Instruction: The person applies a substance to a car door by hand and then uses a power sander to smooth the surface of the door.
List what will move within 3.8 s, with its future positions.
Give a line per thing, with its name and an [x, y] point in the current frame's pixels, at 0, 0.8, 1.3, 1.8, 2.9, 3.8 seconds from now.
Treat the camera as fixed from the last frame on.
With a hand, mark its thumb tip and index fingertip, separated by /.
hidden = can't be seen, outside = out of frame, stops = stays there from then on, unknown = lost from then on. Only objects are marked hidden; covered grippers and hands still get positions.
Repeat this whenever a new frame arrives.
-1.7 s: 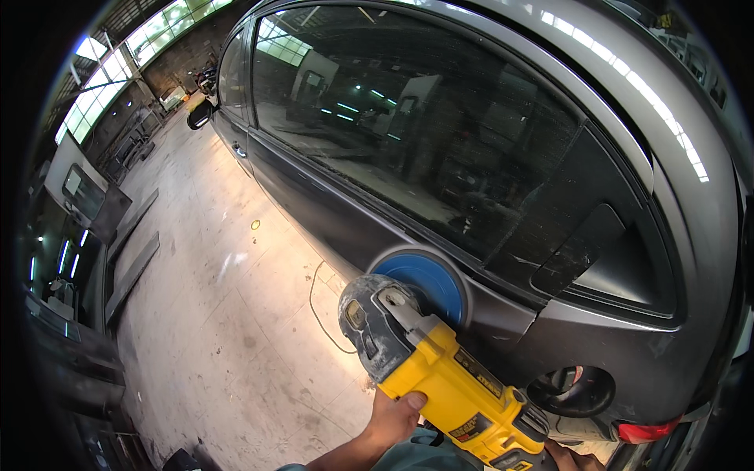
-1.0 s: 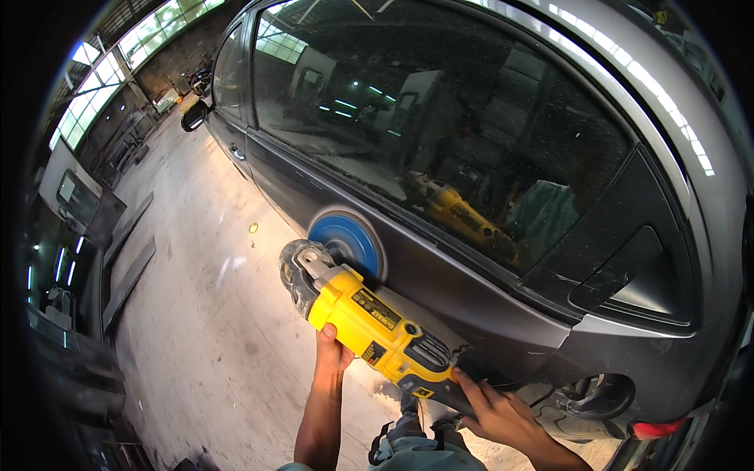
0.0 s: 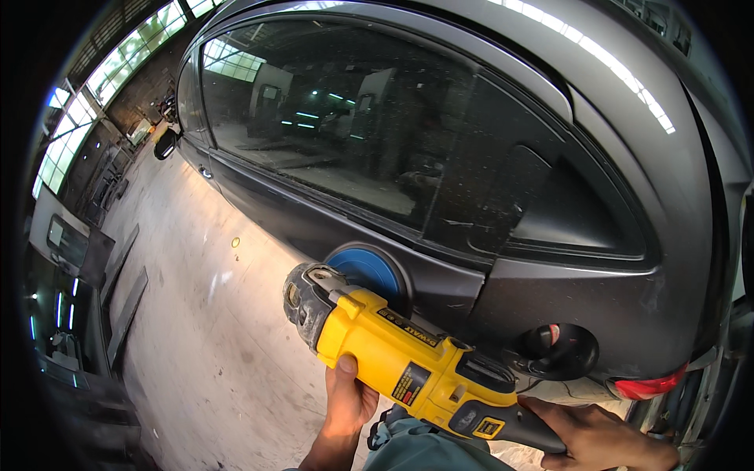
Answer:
yellow power sander with blue disc: [375, 339] [458, 378] [362, 333] [423, 369] [479, 385] [406, 361]
left hand: [340, 358]/[360, 329] [415, 412]/[435, 367] [319, 350]/[348, 325] [357, 391]/[390, 352] [432, 425]/[448, 379] [387, 381]/[402, 348]
right hand: [550, 459]/[533, 393] outside/[615, 429] [544, 455]/[519, 389] outside/[594, 426] outside/[635, 425] [586, 470]/[569, 410]

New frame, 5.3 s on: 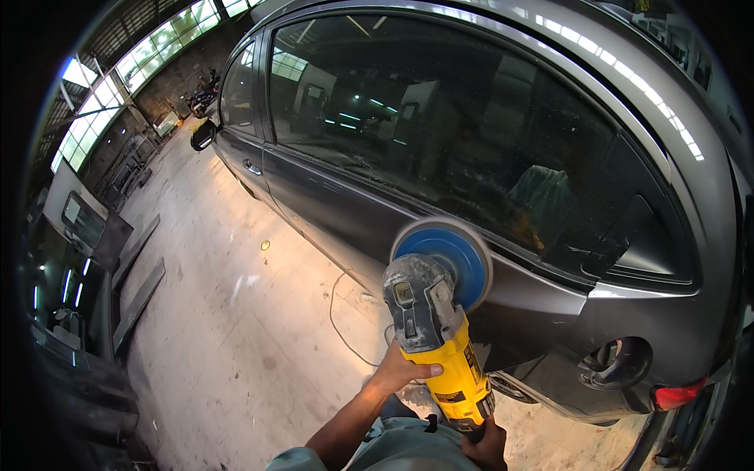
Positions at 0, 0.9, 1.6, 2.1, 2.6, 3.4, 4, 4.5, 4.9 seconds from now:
yellow power sander with blue disc: [438, 341] [325, 278] [389, 308] [300, 244] [286, 229] [356, 277] [277, 222] [318, 253] [374, 290]
left hand: [441, 370]/[441, 329] [318, 294]/[321, 272] [359, 323]/[365, 272] [287, 254]/[291, 236] [274, 235]/[278, 219] [324, 285]/[336, 246] [264, 221]/[274, 211] [305, 263]/[312, 236] [356, 309]/[366, 264]
right hand: [461, 435]/[480, 409] [351, 335]/[366, 324] [360, 345]/[379, 337] [314, 293]/[325, 289] [305, 286]/[318, 279] [333, 329]/[347, 324] [300, 285]/[312, 278] [325, 323]/[335, 317] [345, 342]/[355, 336]

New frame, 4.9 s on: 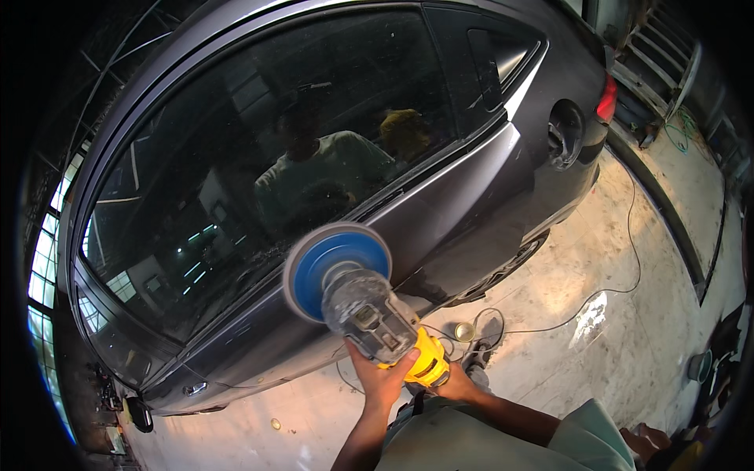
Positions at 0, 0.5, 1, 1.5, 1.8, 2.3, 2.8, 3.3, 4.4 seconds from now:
yellow power sander with blue disc: [389, 330] [383, 364] [308, 405] [351, 395] [407, 366] [430, 349] [369, 376] [454, 342] [527, 255]
left hand: [410, 351]/[364, 322] [401, 385]/[370, 362] [308, 421]/[299, 403] [355, 412]/[345, 394] [415, 388]/[400, 370] [441, 376]/[415, 353] [378, 397]/[357, 379] [473, 359]/[451, 341] [574, 250]/[533, 239]
right hand: [425, 384]/[422, 372] [432, 400]/[431, 390] [378, 400]/[371, 389] [413, 384]/[406, 372] [459, 365]/[455, 348] [470, 355]/[469, 342] [430, 359]/[420, 342] [512, 330]/[502, 308] [577, 290]/[574, 281]

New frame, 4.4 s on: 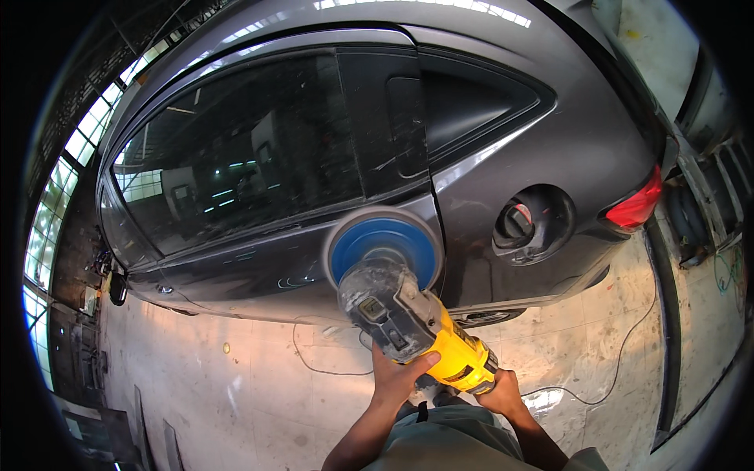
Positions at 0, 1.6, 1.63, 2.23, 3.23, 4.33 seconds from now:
yellow power sander with blue disc: [419, 329] [318, 351] [310, 349] [316, 340] [308, 341] [245, 335]
left hand: [434, 356]/[407, 320] [289, 353]/[297, 334] [281, 351]/[291, 333] [292, 353]/[304, 330] [280, 349]/[297, 333] [232, 345]/[234, 332]
right hand: [474, 387]/[479, 376] [427, 410]/[429, 378] [420, 408]/[422, 377] [446, 405]/[443, 366] [411, 385]/[404, 350] [306, 357]/[299, 339]

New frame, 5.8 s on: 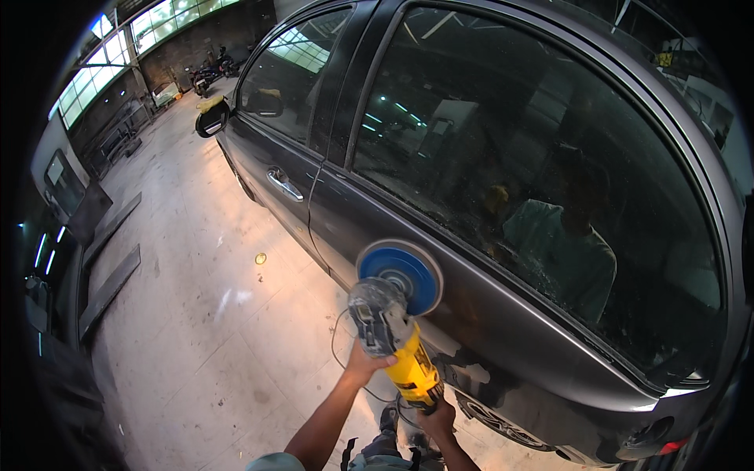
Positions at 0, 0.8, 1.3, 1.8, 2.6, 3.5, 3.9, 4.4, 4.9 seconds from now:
yellow power sander with blue disc: [396, 339] [372, 305] [467, 394] [437, 372] [503, 410] [528, 416] [543, 426] [513, 426] [581, 458]
left hand: [397, 360]/[389, 323] [367, 311]/[364, 283] [495, 427]/[484, 379] [479, 409]/[462, 369] [539, 450]/[542, 410] [566, 460]/[574, 418] [578, 468]/[578, 425] [489, 433]/[484, 400] [560, 469]/[548, 438]
right hand: [416, 408]/[428, 394] [399, 398]/[415, 379] [443, 448]/[463, 433] [429, 435]/[438, 426] [460, 450]/[467, 437] [471, 450]/[484, 440] [493, 468]/[503, 457] outside/[545, 457] outside

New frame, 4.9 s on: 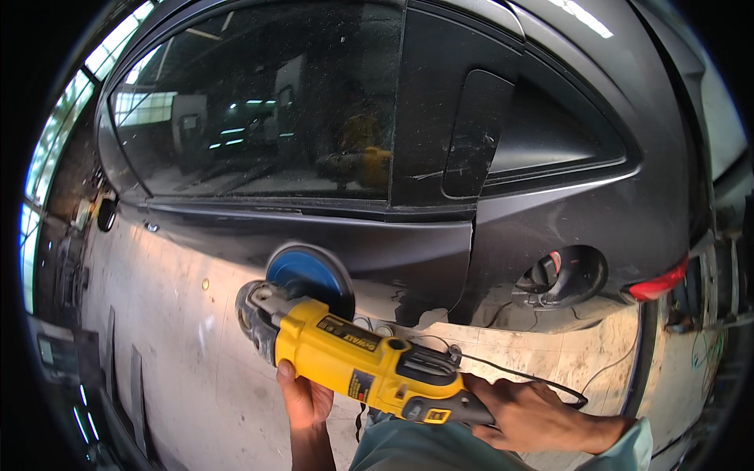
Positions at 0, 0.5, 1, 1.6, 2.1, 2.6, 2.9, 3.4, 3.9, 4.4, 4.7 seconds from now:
yellow power sander with blue disc: [330, 350] [442, 350] [501, 352] [495, 346] [507, 350] [392, 339] [457, 340] [499, 332] [289, 322] [209, 346] [209, 376]
left hand: [277, 363]/[300, 327] [372, 392]/[387, 334] [433, 408]/[438, 348] [423, 400]/[430, 346] [483, 395]/[481, 340] [350, 373]/[367, 329] [418, 379]/[425, 331] [454, 348]/[449, 318] [256, 328]/[280, 305] [188, 351]/[201, 327] [189, 376]/[204, 354]
right hand: [480, 428]/[473, 378] [623, 394]/[605, 346] [670, 389]/[657, 336] [671, 373]/[652, 324] [673, 379]/[659, 333] [601, 379]/[576, 324] [643, 374]/[627, 325] [638, 379]/[631, 340] [400, 384]/[396, 344] [279, 375]/[275, 352] [273, 416]/[264, 397]

